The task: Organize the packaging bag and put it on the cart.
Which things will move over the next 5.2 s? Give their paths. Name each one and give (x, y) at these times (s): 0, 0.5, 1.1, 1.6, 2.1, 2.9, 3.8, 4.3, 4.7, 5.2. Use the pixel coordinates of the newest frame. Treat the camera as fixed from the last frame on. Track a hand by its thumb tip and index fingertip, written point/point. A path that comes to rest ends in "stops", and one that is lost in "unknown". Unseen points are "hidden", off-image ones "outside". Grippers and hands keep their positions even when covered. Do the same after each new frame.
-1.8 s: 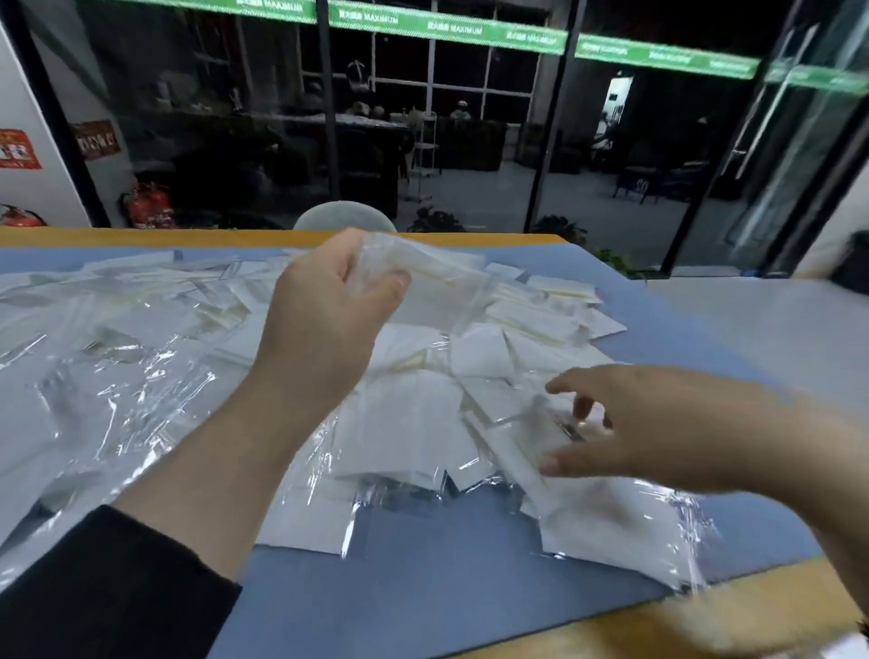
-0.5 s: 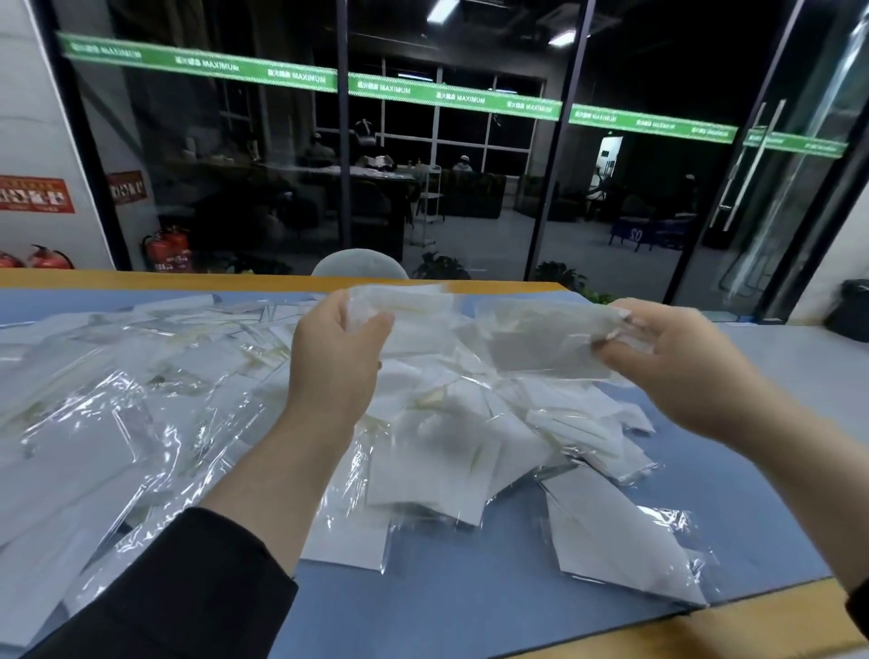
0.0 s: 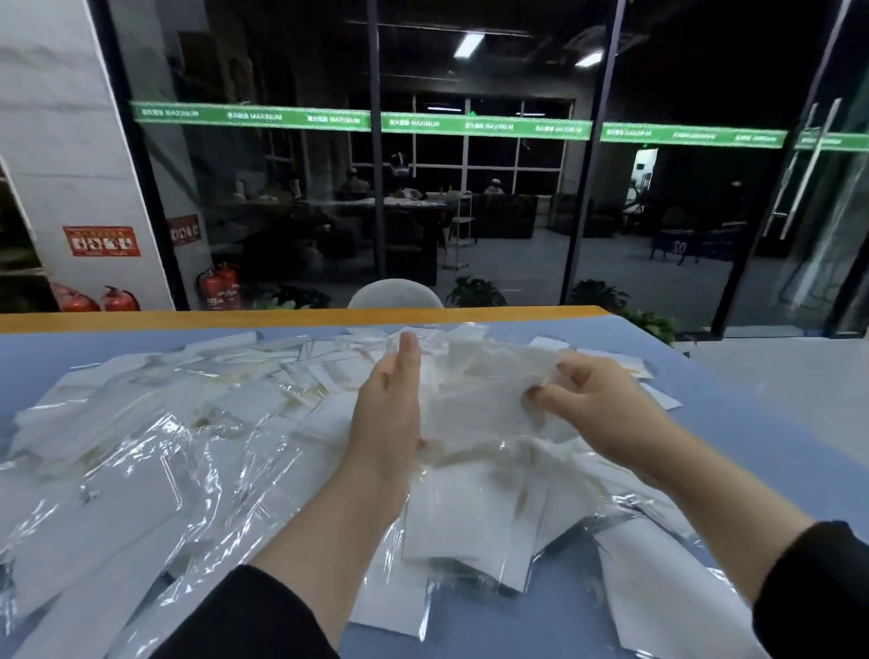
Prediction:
stack of clear packaging bags: (478, 397) (488, 413) (501, 418) (495, 441) (612, 380) hidden hidden outside outside hidden
left hand: (412, 321)/(436, 358) (435, 341)/(442, 391) (466, 379)/(470, 393) (465, 362)/(475, 393) (573, 377)/(562, 339) unknown
right hand: (525, 395)/(545, 409) (497, 432)/(505, 369) (482, 457)/(496, 366) (504, 445)/(497, 412) (629, 388)/(625, 352) unknown

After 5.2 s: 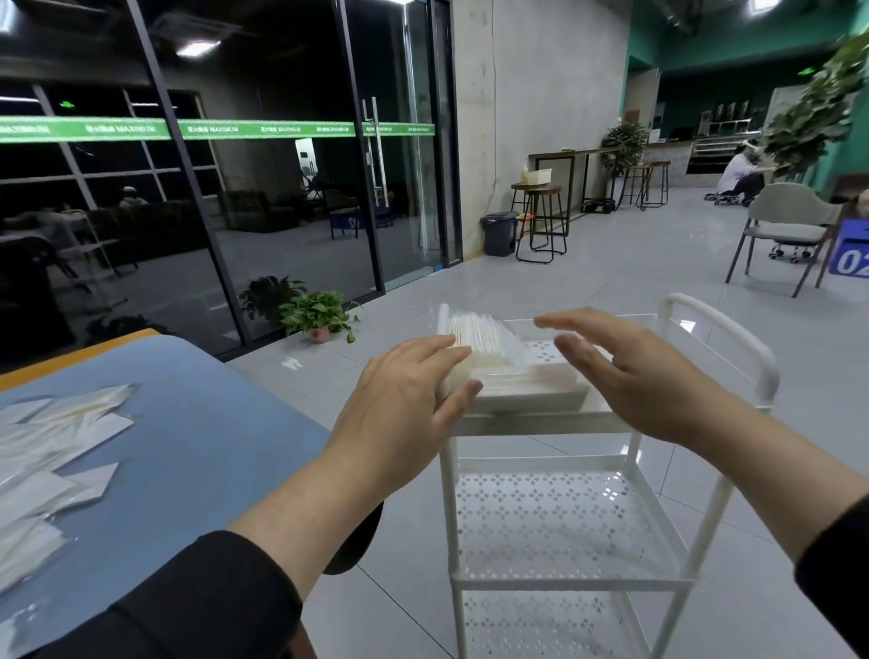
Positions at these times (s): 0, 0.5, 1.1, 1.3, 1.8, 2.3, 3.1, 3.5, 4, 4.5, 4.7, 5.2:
left hand: (475, 376)/(468, 340) (165, 381)/(194, 334) outside outside outside outside outside outside outside outside outside outside
right hand: (561, 336)/(532, 321) (244, 335)/(245, 299) outside outside outside outside outside outside outside outside outside outside

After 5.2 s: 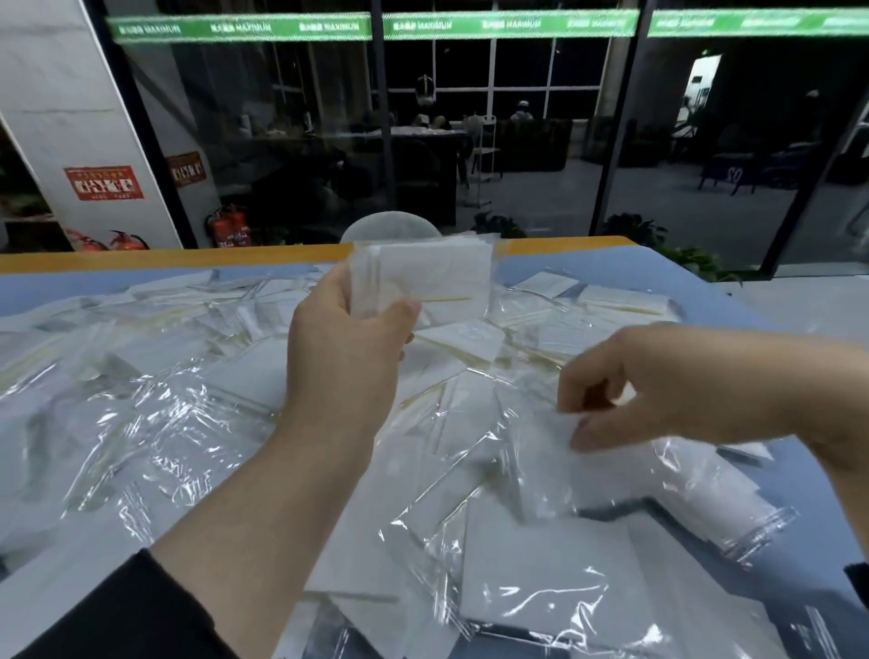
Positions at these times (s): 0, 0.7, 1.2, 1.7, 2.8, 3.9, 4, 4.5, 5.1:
stack of clear packaging bags: (424, 279) (499, 328) (506, 327) (486, 303) (491, 342) (496, 380) (503, 379) (483, 374) (488, 377)
left hand: (412, 296)/(407, 276) (500, 350)/(499, 324) (486, 347)/(485, 346) (469, 324)/(463, 321) (452, 257)/(448, 351) (487, 325)/(466, 349) (480, 320)/(462, 347) (434, 312)/(427, 308) (443, 302)/(452, 326)
right hand: (561, 448)/(566, 432) (524, 346)/(521, 312) (613, 500)/(610, 385) (667, 406)/(645, 376) (494, 372)/(515, 280) (500, 422)/(500, 315) (517, 417)/(519, 316) (488, 408)/(494, 295) (497, 391)/(491, 340)

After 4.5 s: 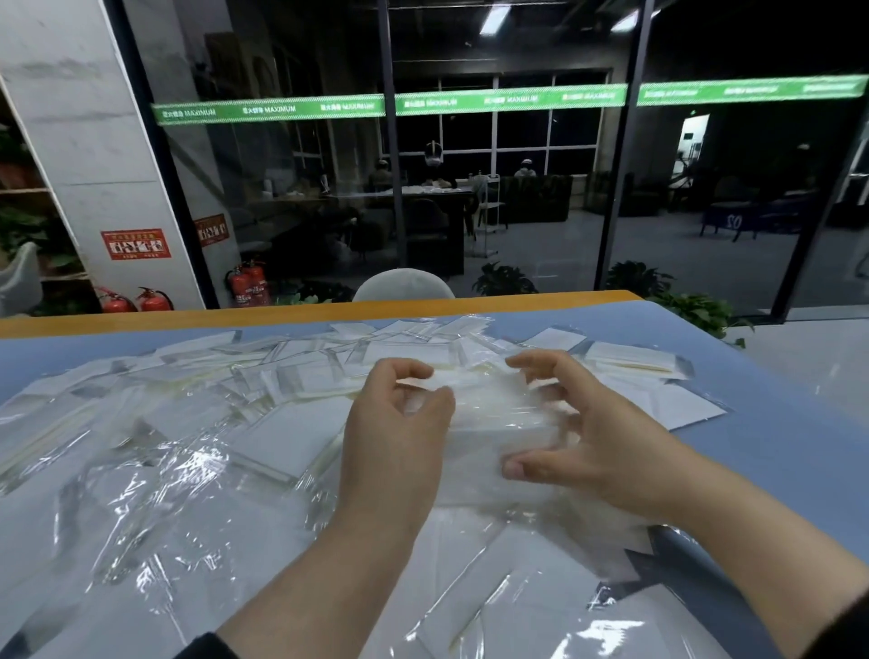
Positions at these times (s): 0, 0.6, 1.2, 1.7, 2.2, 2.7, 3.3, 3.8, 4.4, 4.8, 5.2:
stack of clear packaging bags: (496, 442) (501, 444) (539, 390) hidden hidden hidden hidden hidden hidden hidden hidden
left hand: (447, 380)/(440, 376) (455, 371)/(464, 393) (511, 408)/(499, 374) unknown
right hand: (501, 478)/(504, 365) (509, 457)/(502, 407) (559, 419)/(559, 380) unknown

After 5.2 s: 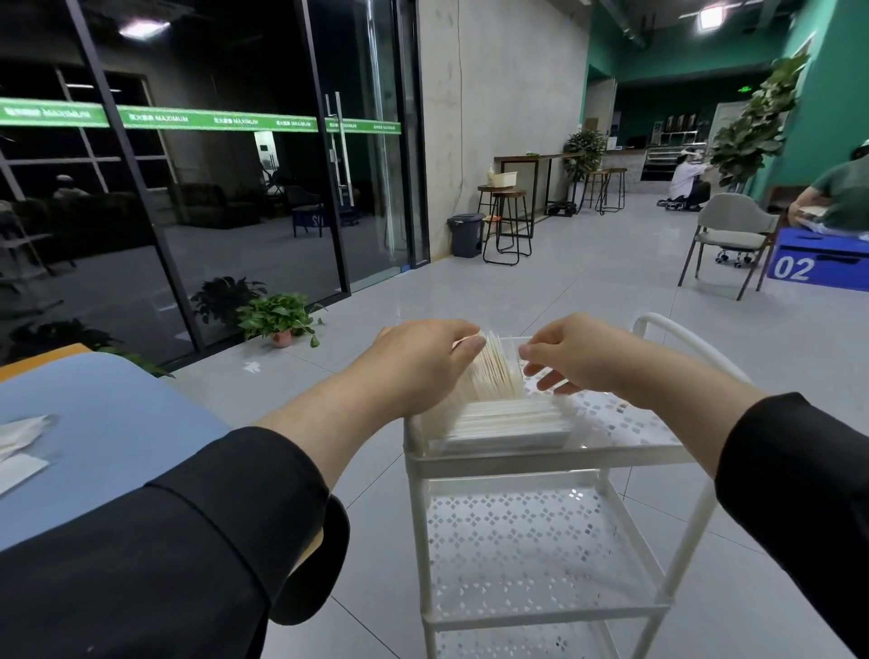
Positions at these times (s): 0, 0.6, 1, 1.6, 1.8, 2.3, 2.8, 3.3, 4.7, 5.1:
left hand: (481, 333)/(478, 327) (496, 343)/(494, 336) (467, 316)/(466, 321) outside outside outside outside unknown
right hand: (521, 346)/(520, 362) (525, 349)/(508, 361) (524, 330)/(513, 344) outside outside outside outside outside outside outside

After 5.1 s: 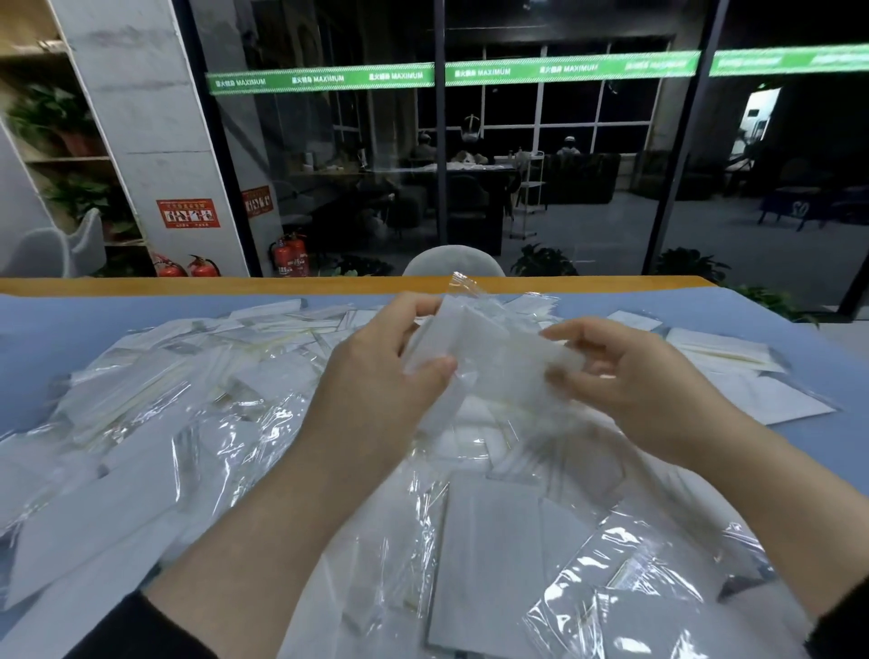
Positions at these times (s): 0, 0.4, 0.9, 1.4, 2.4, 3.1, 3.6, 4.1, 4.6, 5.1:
stack of clear packaging bags: (475, 356) (443, 346) (499, 379) (504, 402) (562, 397) (528, 497) (614, 556) (612, 540) (551, 492) (659, 570)
left hand: (454, 352)/(465, 312) (432, 326)/(447, 314) (505, 388)/(488, 341) (500, 360)/(494, 373) (538, 396)/(516, 401) (475, 474)/(488, 498) (563, 549)/(539, 548) (563, 550)/(549, 555) (496, 497)/(505, 505) (566, 545)/(597, 512)
right hand: (545, 367)/(539, 345) (539, 398)/(532, 405) (511, 404)/(491, 324) (520, 396)/(502, 381) outside/(602, 522) (723, 512)/(749, 548) (789, 561)/(796, 480) outside/(810, 600) outside/(806, 474) outside/(789, 515)

